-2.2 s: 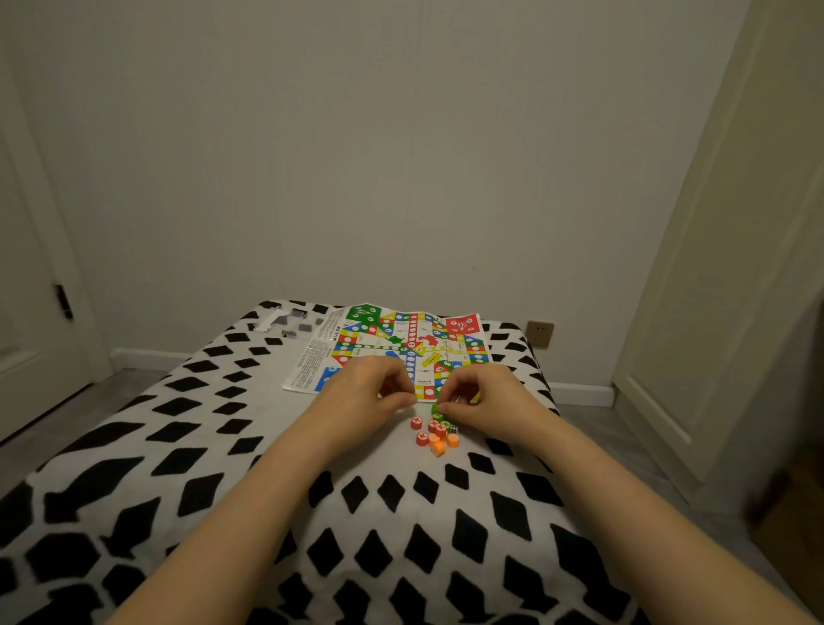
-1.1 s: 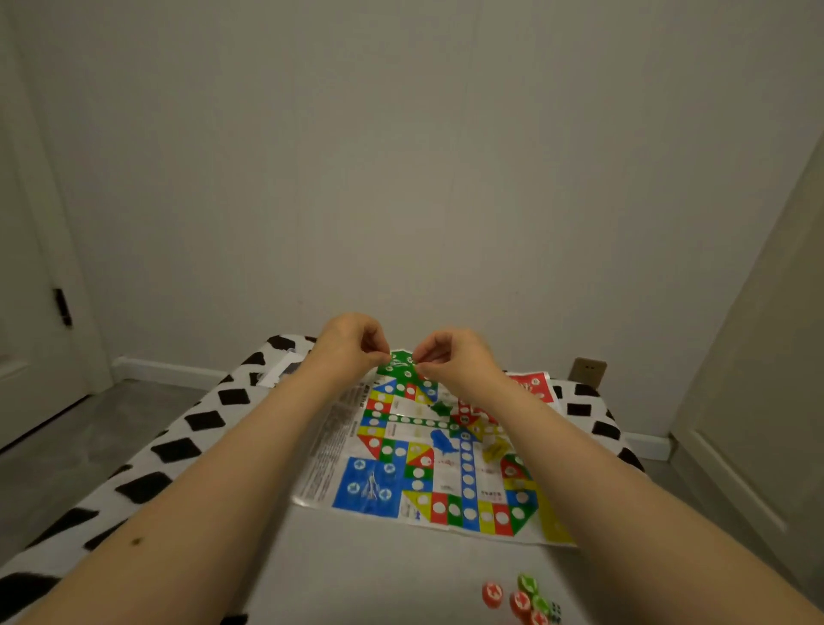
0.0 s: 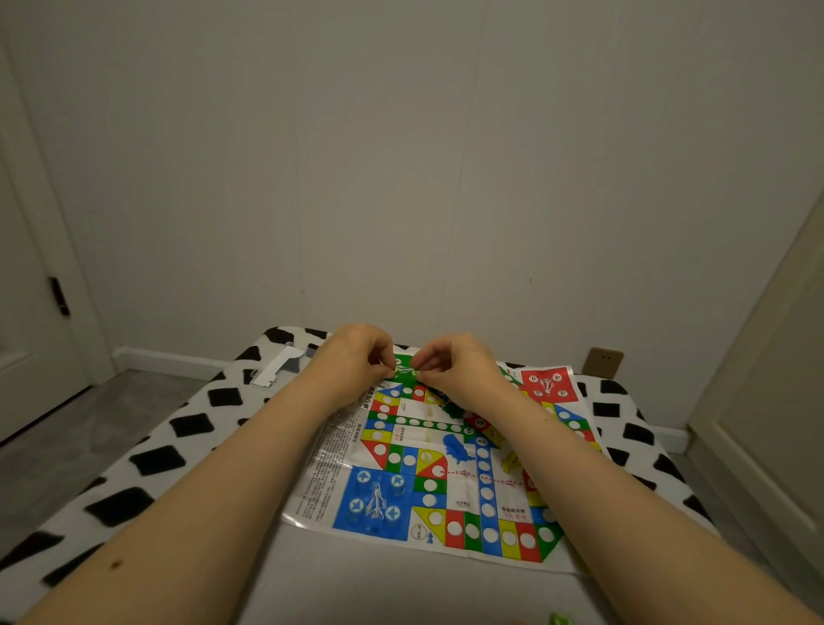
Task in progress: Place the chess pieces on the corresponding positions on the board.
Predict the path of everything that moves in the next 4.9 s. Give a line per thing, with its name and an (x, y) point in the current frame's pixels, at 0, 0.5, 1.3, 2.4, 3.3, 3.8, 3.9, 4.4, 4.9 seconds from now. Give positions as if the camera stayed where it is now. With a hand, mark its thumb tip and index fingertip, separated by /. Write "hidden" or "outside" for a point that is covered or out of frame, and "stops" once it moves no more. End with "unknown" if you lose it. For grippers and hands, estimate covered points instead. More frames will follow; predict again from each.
green round game piece: (560, 620) (560, 620) (560, 620) outside (485, 477) (401, 348) (400, 339) (402, 355) (402, 358)
green round game piece: outside outside outside outside (544, 535) (452, 370) (442, 358) (421, 357) (419, 359)
left hand: (394, 367)/(392, 367) (396, 367)/(396, 369) (442, 418)/(450, 411) (562, 610)/(570, 610) (485, 470)/(483, 460) (400, 342)/(398, 343) (396, 332)/(394, 336) (405, 349)/(405, 351) (403, 352)/(405, 351)
right hand: (418, 370)/(411, 362) (419, 372)/(411, 363) (479, 411)/(471, 397) outside/(572, 622) (540, 531)/(538, 528) (452, 364)/(455, 369) (442, 353)/(442, 358) (421, 352)/(421, 356) (421, 353)/(419, 354)

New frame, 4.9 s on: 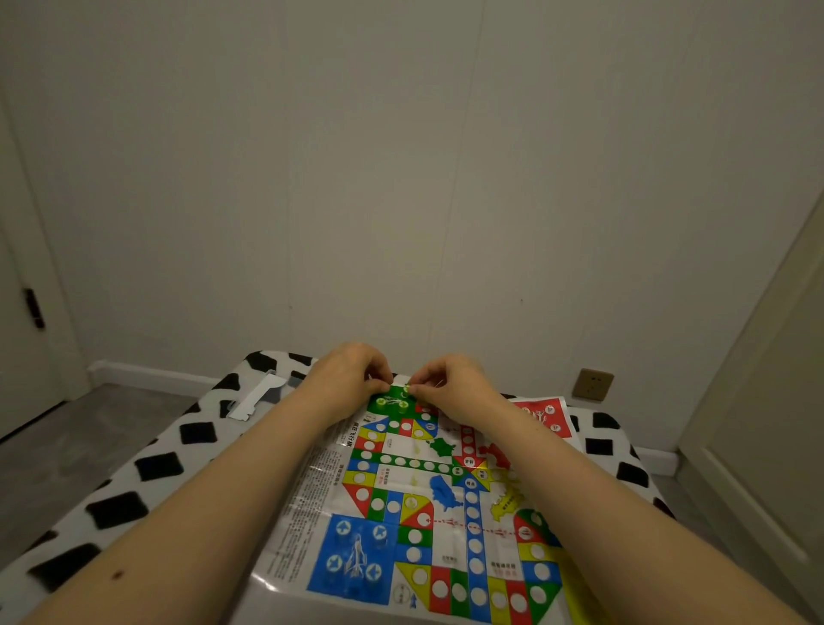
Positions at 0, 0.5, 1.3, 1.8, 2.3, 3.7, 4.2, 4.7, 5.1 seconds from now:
red round game piece: outside outside outside outside outside (531, 424) stops
red round game piece: outside outside outside outside outside (552, 426) (556, 428) stops
left hand: (390, 382)/(393, 380) (391, 379)/(395, 370) (481, 609)/(490, 596) outside outside (536, 418)/(531, 411) (539, 419)/(533, 415) (538, 423)/(533, 415) (543, 444)/(544, 427)
right hand: (409, 382)/(407, 383) (409, 382)/(407, 377) (520, 548)/(510, 539) outside outside (551, 421)/(552, 415) (558, 427)/(555, 419) (556, 430)/(554, 425) (578, 442)/(574, 427)

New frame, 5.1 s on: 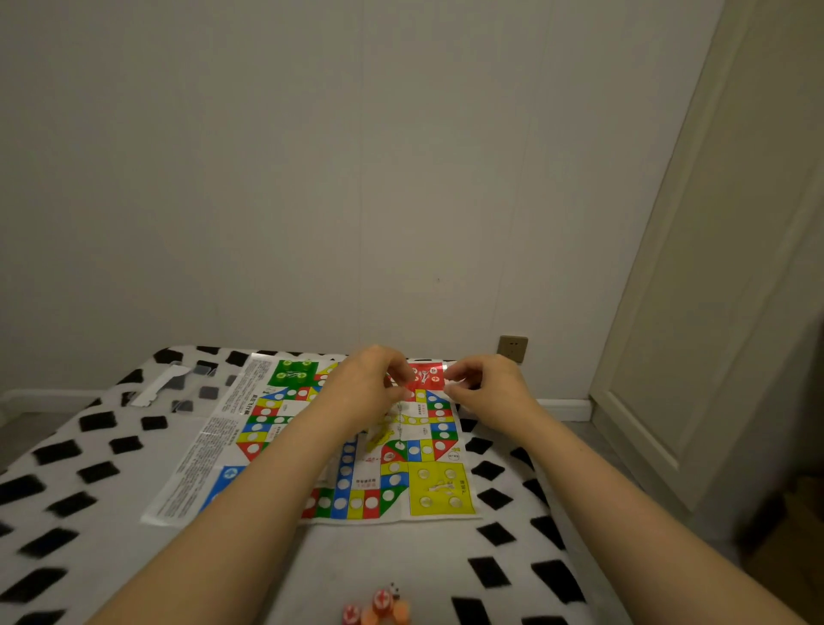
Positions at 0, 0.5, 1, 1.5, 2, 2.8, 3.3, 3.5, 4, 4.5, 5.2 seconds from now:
red round game piece: (352, 613) (352, 613) (351, 618) (350, 548) (403, 377) (414, 366) stops
red round game piece: (382, 600) (382, 600) (380, 605) (404, 519) (439, 378) (435, 364) (433, 368) stops
left hand: (412, 388)/(415, 376) (366, 547)/(373, 541) outside/(369, 612) (359, 552)/(360, 549) (406, 377)/(405, 375) (418, 361)/(416, 359) (417, 364)/(418, 362) (415, 364)/(416, 356) (406, 392)/(411, 380) (364, 581)/(375, 567) outside/(374, 618)
right hand: (444, 384)/(444, 373) (419, 506)/(411, 496) (373, 616)/(369, 582) (402, 523)/(399, 510) (438, 379)/(441, 377) (434, 363)/(437, 361) (433, 366)/(434, 364) (435, 365)/(435, 361) (455, 385)/(452, 376) (416, 545)/(408, 544) (394, 623)/(392, 623)

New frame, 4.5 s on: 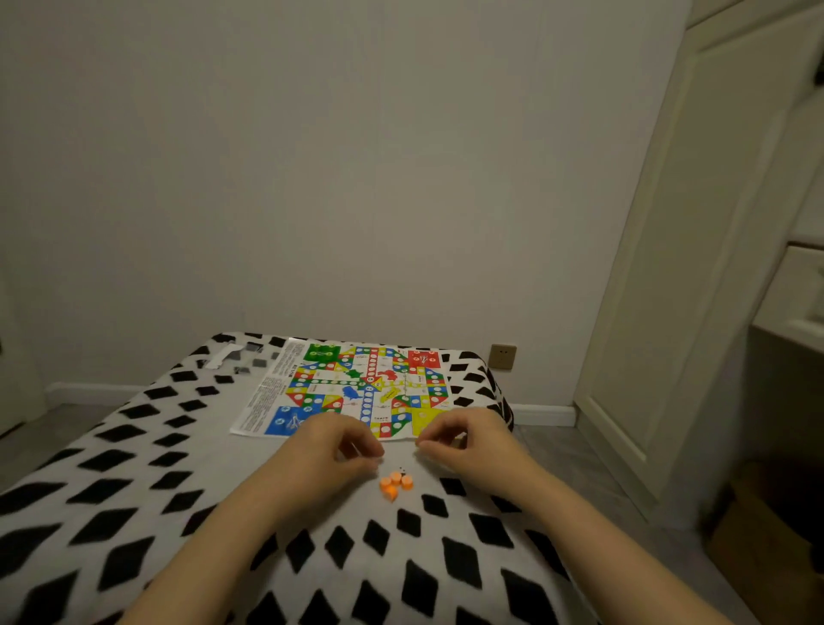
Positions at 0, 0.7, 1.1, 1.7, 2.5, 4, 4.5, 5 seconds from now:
orange round game piece: (385, 483) (383, 484) (406, 427) (425, 426) (424, 433) stops
orange round game piece: (407, 482) (409, 478) (447, 431) (447, 426) (445, 434) stops
orange round game piece: (390, 492) (390, 492) (390, 492) (390, 492) (390, 492) (384, 450) (420, 409) (424, 418)
orange round game piece: (397, 477) (397, 477) (397, 477) (397, 477) (397, 477) (422, 439) (442, 409) (442, 417)
left hand: (384, 460)/(390, 452) (391, 482)/(390, 476) (410, 424)/(409, 423) (427, 418)/(430, 414) (416, 426)/(419, 413) (382, 452)/(384, 445) (421, 404)/(427, 398) (424, 409)/(432, 403)
right hand: (417, 441)/(412, 441) (403, 479)/(402, 476) (443, 431)/(442, 420) (444, 422)/(444, 411) (443, 428)/(443, 415) (424, 439)/(418, 428) (442, 407)/(438, 398) (442, 413)/(438, 402)

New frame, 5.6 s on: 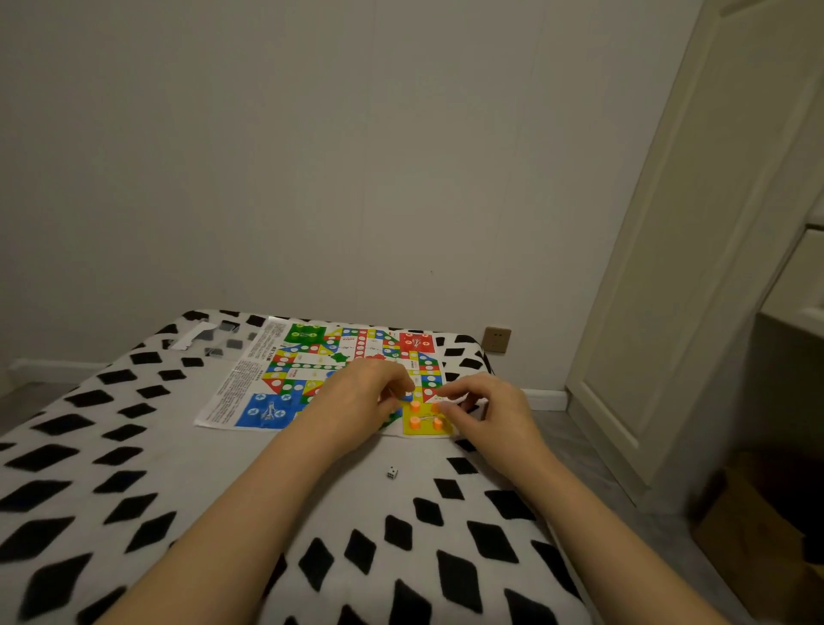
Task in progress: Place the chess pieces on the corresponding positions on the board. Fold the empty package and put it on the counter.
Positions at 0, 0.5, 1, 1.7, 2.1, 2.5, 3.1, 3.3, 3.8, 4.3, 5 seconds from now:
small white die: (391, 472) (391, 474) (356, 363) (332, 389) stops
left hand: (402, 394)/(416, 383) (340, 411)/(352, 399) (346, 404)/(356, 392) (310, 394)/(316, 379) (235, 417)/(242, 406) (234, 424)/(241, 406) (204, 446)/(209, 421) (198, 454)/(203, 426) (184, 471)/(191, 442) (176, 365)/(181, 350) (152, 318)/(156, 325)
right hand: (438, 399)/(433, 387) (384, 475)/(381, 461) (362, 360)/(359, 357) (376, 357)/(375, 350) (439, 425)/(437, 400) (433, 438)/(428, 433) (421, 469)/(417, 453) (416, 480)/(415, 467) (415, 495)/(416, 477) (279, 367)/(283, 353) (240, 329)/(239, 318)

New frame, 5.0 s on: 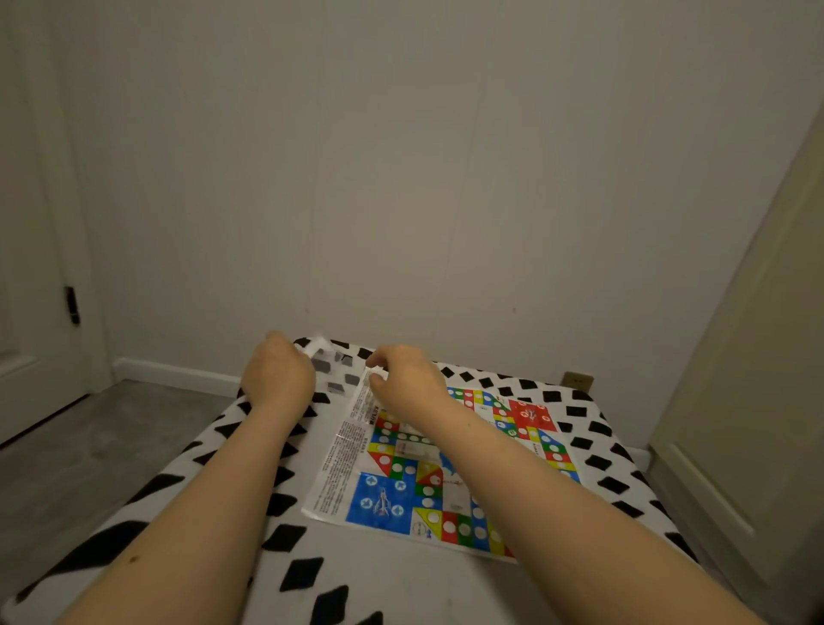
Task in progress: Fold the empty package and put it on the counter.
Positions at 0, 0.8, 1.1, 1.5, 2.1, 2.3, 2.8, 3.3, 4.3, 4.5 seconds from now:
clear plastic package with white strip: (330, 366) (473, 339) (569, 376) (617, 404) (626, 410) (608, 375) (562, 254) (656, 146) outside outside
left hand: (286, 350)/(288, 356) (424, 295)/(427, 298) (546, 318)/(551, 325) (591, 360)/(596, 360) (597, 359)/(605, 372) (582, 333)/(593, 346) (548, 233)/(550, 235) (638, 128)/(634, 131) outside outside
right hand: (373, 371)/(367, 356) (466, 373)/(511, 258) (585, 371)/(582, 320) (650, 391)/(661, 345) (658, 385)/(684, 382) (629, 354)/(652, 358) (573, 242)/(585, 233) (672, 140)/(675, 143) outside outside

